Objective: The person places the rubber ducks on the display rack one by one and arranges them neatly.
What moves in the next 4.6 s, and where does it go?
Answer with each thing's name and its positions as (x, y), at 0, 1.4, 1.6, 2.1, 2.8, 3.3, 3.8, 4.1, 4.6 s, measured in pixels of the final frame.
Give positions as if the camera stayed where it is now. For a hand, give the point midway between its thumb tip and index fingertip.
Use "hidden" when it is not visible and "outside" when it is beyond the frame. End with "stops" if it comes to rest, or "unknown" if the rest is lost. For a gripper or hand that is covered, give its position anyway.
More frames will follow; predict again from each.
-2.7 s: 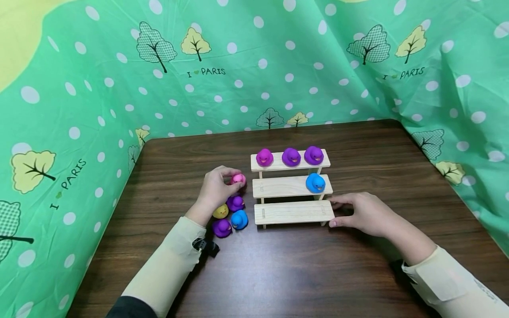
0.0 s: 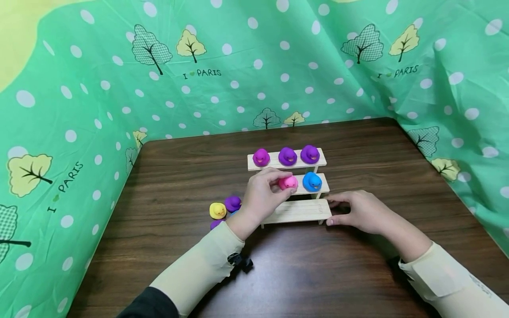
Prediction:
yellow rubber duck: (217, 211) (217, 211) (217, 211) (217, 211) (215, 210) (215, 209) (214, 205) (213, 201) (226, 194)
left hand: (301, 183) (267, 186) (246, 187) (221, 197) (224, 207) (226, 208) (224, 206) (223, 201) (235, 195)

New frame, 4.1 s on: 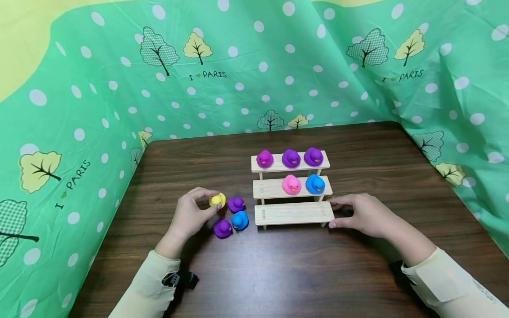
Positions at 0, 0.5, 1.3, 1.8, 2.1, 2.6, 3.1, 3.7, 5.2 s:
yellow rubber duck: (217, 201) (231, 194) (249, 188) (258, 188) (263, 188) stops
left hand: (227, 202) (239, 195) (258, 190) (266, 189) (271, 188) (277, 188) (277, 188) (275, 186) (235, 228)

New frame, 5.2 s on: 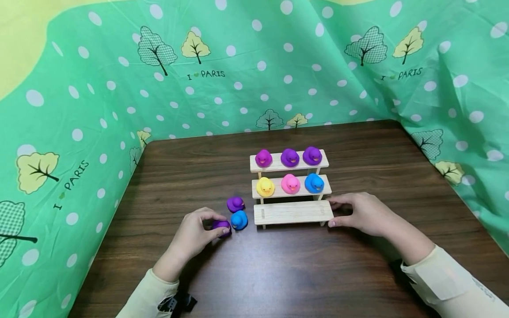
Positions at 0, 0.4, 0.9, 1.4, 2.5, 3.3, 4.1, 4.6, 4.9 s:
purple rubber duck: (221, 227) (220, 227) (221, 226) (222, 221) (261, 215) (294, 212) (315, 212) stops
left hand: (234, 228) (232, 226) (233, 228) (232, 223) (272, 218) (307, 214) (330, 214) (334, 213) (334, 213)

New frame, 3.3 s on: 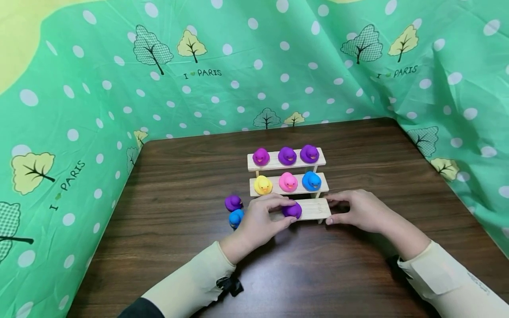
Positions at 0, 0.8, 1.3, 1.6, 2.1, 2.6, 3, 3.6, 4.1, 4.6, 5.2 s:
purple rubber duck: (292, 210) (313, 209) stops
left hand: (304, 212) (327, 212) (332, 211) (331, 210) (324, 213) (289, 214) (244, 191) (247, 199) stops

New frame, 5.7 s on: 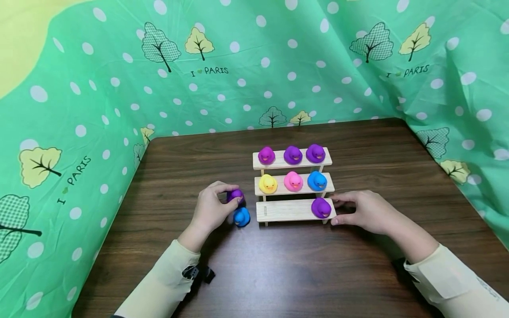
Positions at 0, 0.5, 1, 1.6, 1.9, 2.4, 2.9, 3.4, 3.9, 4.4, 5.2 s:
purple rubber duck: (235, 196) (244, 198) (256, 205) (266, 208) (273, 209) (287, 210) (295, 210) stops
left hand: (247, 194) (255, 200) (267, 207) (278, 210) (282, 211) (297, 213) (305, 211) (306, 211) (301, 211) (266, 207) (253, 221)

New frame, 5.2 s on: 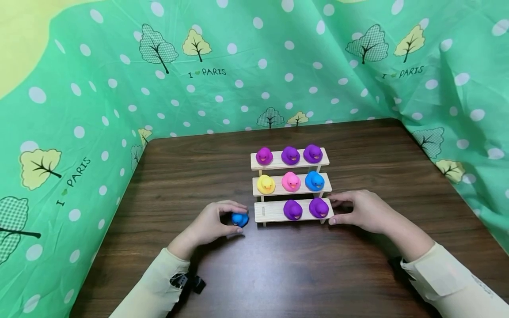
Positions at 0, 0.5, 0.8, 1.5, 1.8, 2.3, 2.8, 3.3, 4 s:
blue rubber duck: (240, 218) (239, 218) (239, 217) (242, 211) (245, 209) (254, 209) (264, 211) stops
left hand: (251, 222) (250, 221) (250, 220) (253, 212) (256, 211) (265, 210) (275, 213) (279, 213) (280, 213)

